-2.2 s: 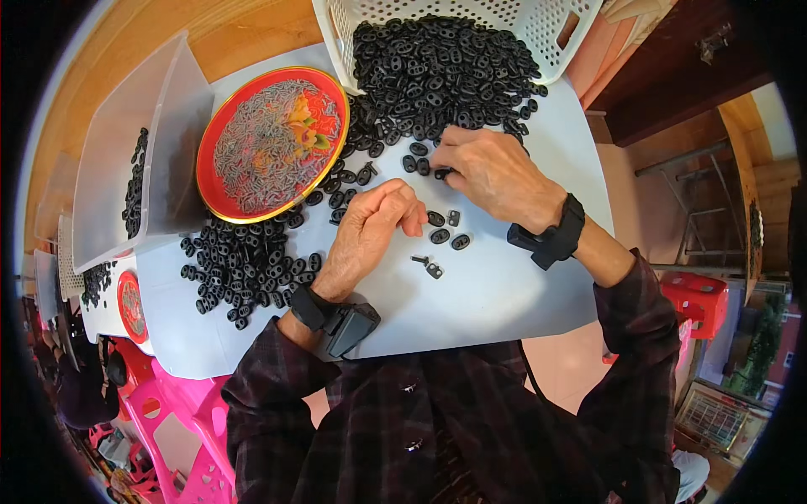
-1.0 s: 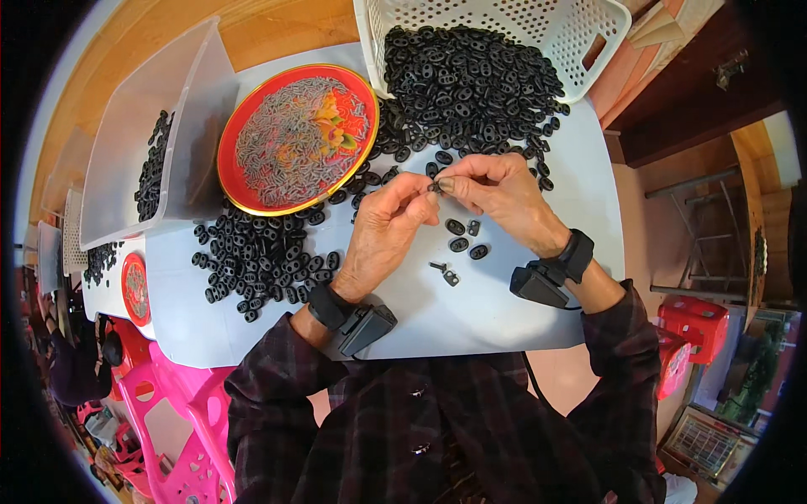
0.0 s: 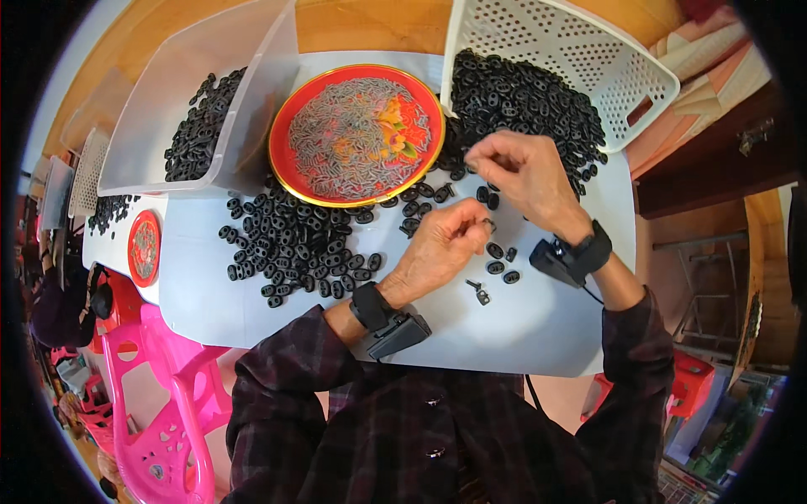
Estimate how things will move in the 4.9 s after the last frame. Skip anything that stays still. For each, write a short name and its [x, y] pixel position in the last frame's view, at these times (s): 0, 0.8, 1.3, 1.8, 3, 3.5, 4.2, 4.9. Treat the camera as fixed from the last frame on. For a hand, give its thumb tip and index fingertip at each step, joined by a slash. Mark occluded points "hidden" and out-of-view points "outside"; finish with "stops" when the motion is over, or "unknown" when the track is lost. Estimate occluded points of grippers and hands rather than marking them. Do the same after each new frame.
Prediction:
small black plastic cord-lock plunger: [489, 226] [498, 232] [482, 221] [484, 224] [488, 217] [485, 210] [526, 204] [512, 218]
tiny metal spring: hidden hidden [491, 184] [491, 217] [492, 213] hidden hidden hidden
left hand: [485, 228]/[482, 234] [491, 238]/[491, 239] [475, 225]/[480, 223] [478, 229]/[479, 230] [478, 218]/[485, 221] [481, 221]/[486, 224] [481, 255]/[502, 243] [473, 241]/[488, 231]
right hand: [480, 164]/[479, 162] [429, 140]/[431, 136] [502, 189]/[493, 179] [498, 217]/[492, 209] [501, 211]/[489, 210] [495, 213]/[489, 212] [535, 202]/[526, 199] [519, 219]/[512, 220]

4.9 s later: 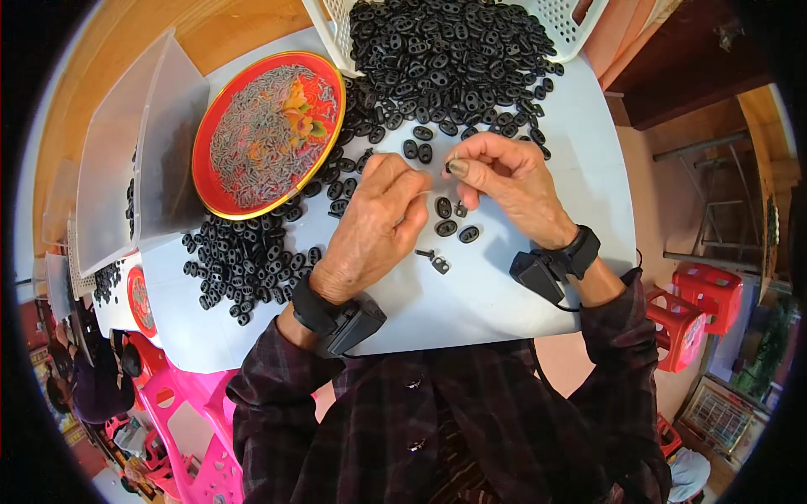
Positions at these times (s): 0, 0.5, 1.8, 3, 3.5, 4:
small black plastic cord-lock plunger: [449, 166] [447, 164] hidden [448, 178] [438, 187] [439, 187]
black oval cord-lock shell: [443, 207] [445, 202] [427, 184] [417, 169] [420, 167] [434, 175]
left hand: [415, 204]/[425, 189] [435, 218]/[441, 198] [420, 195]/[428, 173] [403, 172]/[420, 172] [405, 172]/[424, 170] [423, 180]/[435, 181]
right hand: [457, 165]/[450, 168] [458, 161]/[451, 163] [451, 187]/[442, 180] [456, 179]/[451, 166] [449, 184]/[445, 168] [452, 184]/[449, 168]

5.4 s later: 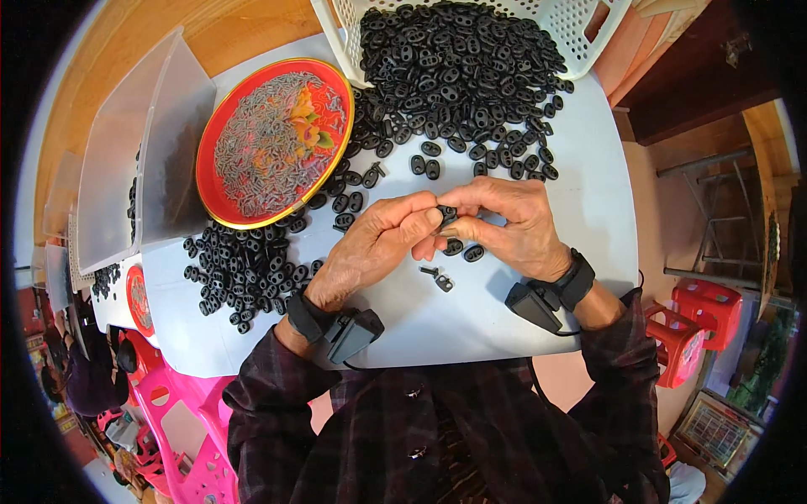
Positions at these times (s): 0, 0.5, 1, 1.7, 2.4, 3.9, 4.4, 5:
black oval cord-lock shell: [446, 214] [449, 201] [365, 98] hidden hidden hidden hidden hidden
small black plastic cord-lock plunger: [477, 229] [477, 229] [477, 229] [477, 229] [467, 215] [433, 188] [438, 204] [453, 207]
left hand: [437, 208]/[443, 235] [437, 202]/[444, 226] [447, 207]/[453, 222] [428, 194]/[441, 210] [432, 202]/[445, 214] [429, 197]/[446, 202] [433, 202]/[441, 211] [443, 212]/[453, 215]
right hand: [450, 227]/[445, 202] [454, 216]/[446, 189] [369, 109]/[359, 99] [436, 167]/[439, 164] [472, 214]/[468, 206] [447, 189]/[441, 184] [410, 138]/[408, 136] [345, 113]/[350, 107]

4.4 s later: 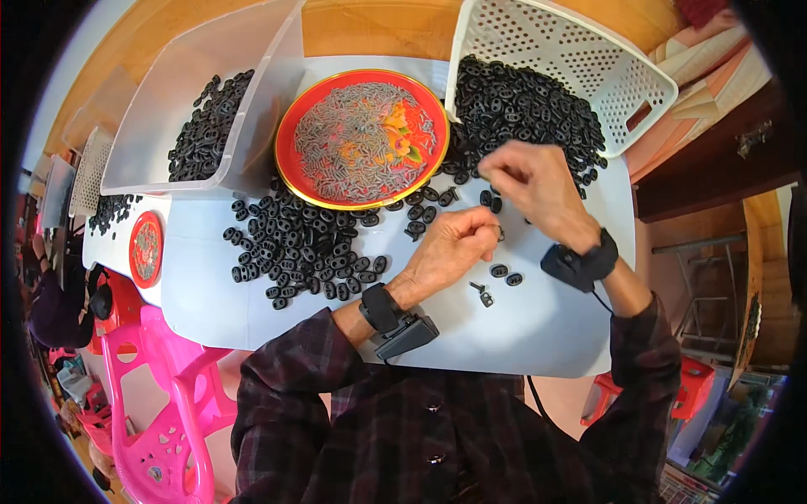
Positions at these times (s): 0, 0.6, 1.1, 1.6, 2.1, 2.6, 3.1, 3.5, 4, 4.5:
small black plastic cord-lock plunger: [499, 233] [510, 239] [495, 225] [491, 219] stops
tiny metal spring: hidden hidden [488, 162] [495, 210] stops
left hand: [494, 230]/[496, 240] [499, 241]/[504, 245] [487, 226]/[493, 230] [482, 219]/[487, 223] stops
right hand: [491, 174]/[489, 173] [433, 135]/[440, 132] [500, 165]/[487, 157] [504, 211]/[500, 200] [499, 212]/[497, 200] [502, 213]/[500, 200] [504, 209]/[503, 196] [503, 211]/[501, 197] stops

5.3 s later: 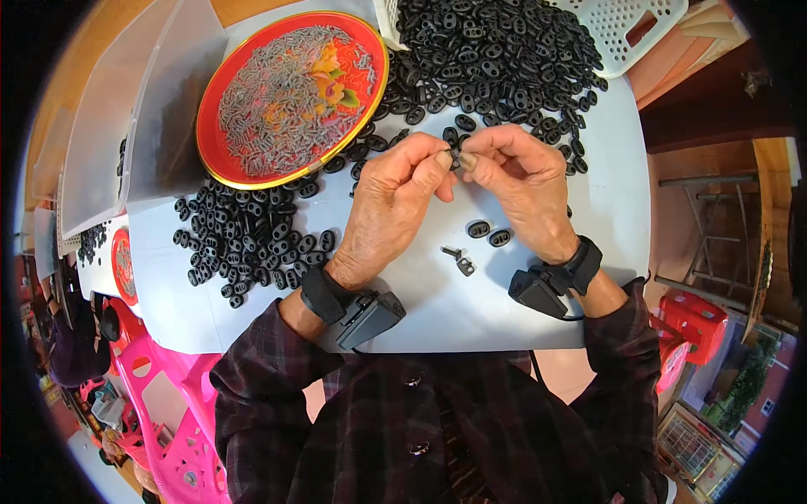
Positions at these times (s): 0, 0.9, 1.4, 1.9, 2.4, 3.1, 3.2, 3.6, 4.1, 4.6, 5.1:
small black plastic cord-lock plunger: [455, 159] [456, 160] [454, 160] [456, 151] [453, 154] [494, 143] [496, 143] [498, 138] [493, 153] [484, 160] [468, 170]
black oval cord-lock shell: [478, 229] [478, 229] [478, 229] [478, 229] [478, 229] [478, 229] [480, 228] [467, 182] [465, 169] [458, 161] [451, 150]
left hand: [444, 159]/[453, 166] [445, 161]/[452, 169] [447, 160]/[453, 166] [438, 154]/[452, 159] [448, 162]/[454, 166] [473, 227]/[478, 210] [470, 238]/[484, 215] [463, 198]/[464, 179] [451, 166]/[469, 166] [453, 162]/[459, 152] [438, 150]/[452, 150]
right hand: [470, 161]/[468, 147] [474, 151]/[462, 143] [468, 162]/[461, 157] [473, 152]/[461, 144] [464, 159]/[457, 152] [504, 146]/[490, 138] [505, 145]/[489, 134] [507, 144]/[491, 135] [507, 150]/[481, 150] [494, 165]/[479, 155] [480, 173]/[474, 172]

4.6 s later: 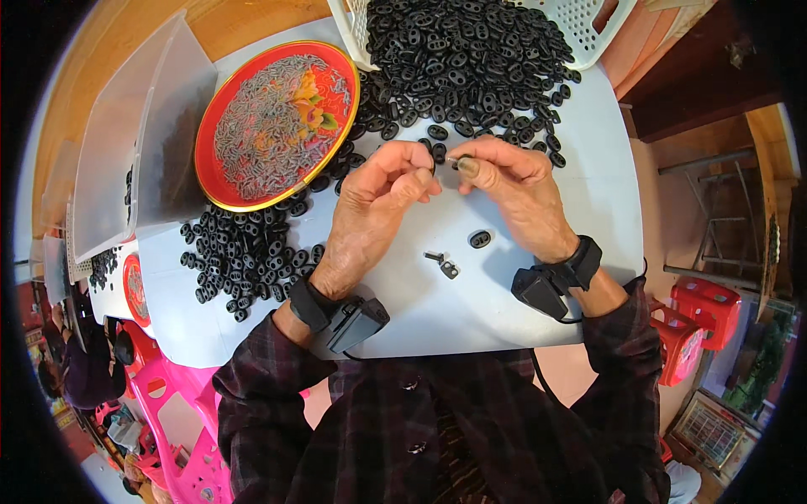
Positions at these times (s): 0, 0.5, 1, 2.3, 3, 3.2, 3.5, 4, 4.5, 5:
small black plastic cord-lock plunger: [455, 165] [444, 177] [445, 180] hidden hidden hidden hidden hidden hidden hidden
black oval cord-lock shell: [430, 169] [425, 159] [439, 169] [446, 191] [452, 190] [451, 183] [448, 168] hidden hidden hidden
left hand: [426, 171]/[432, 160] [412, 161]/[427, 159] [425, 171]/[435, 173] [433, 184]/[435, 207] [441, 186]/[436, 214] [440, 179]/[439, 208] [429, 170]/[436, 199] [441, 181]/[440, 206] [427, 182]/[432, 200] [430, 181]/[439, 199]
right hand: [464, 170]/[451, 161] [454, 179]/[450, 178] [455, 185]/[451, 187] [448, 207]/[442, 173] [445, 204]/[445, 178] [448, 202]/[443, 172] [455, 183]/[448, 158] [138, 130]/[141, 122] [539, 180]/[544, 176] [518, 198]/[523, 189]

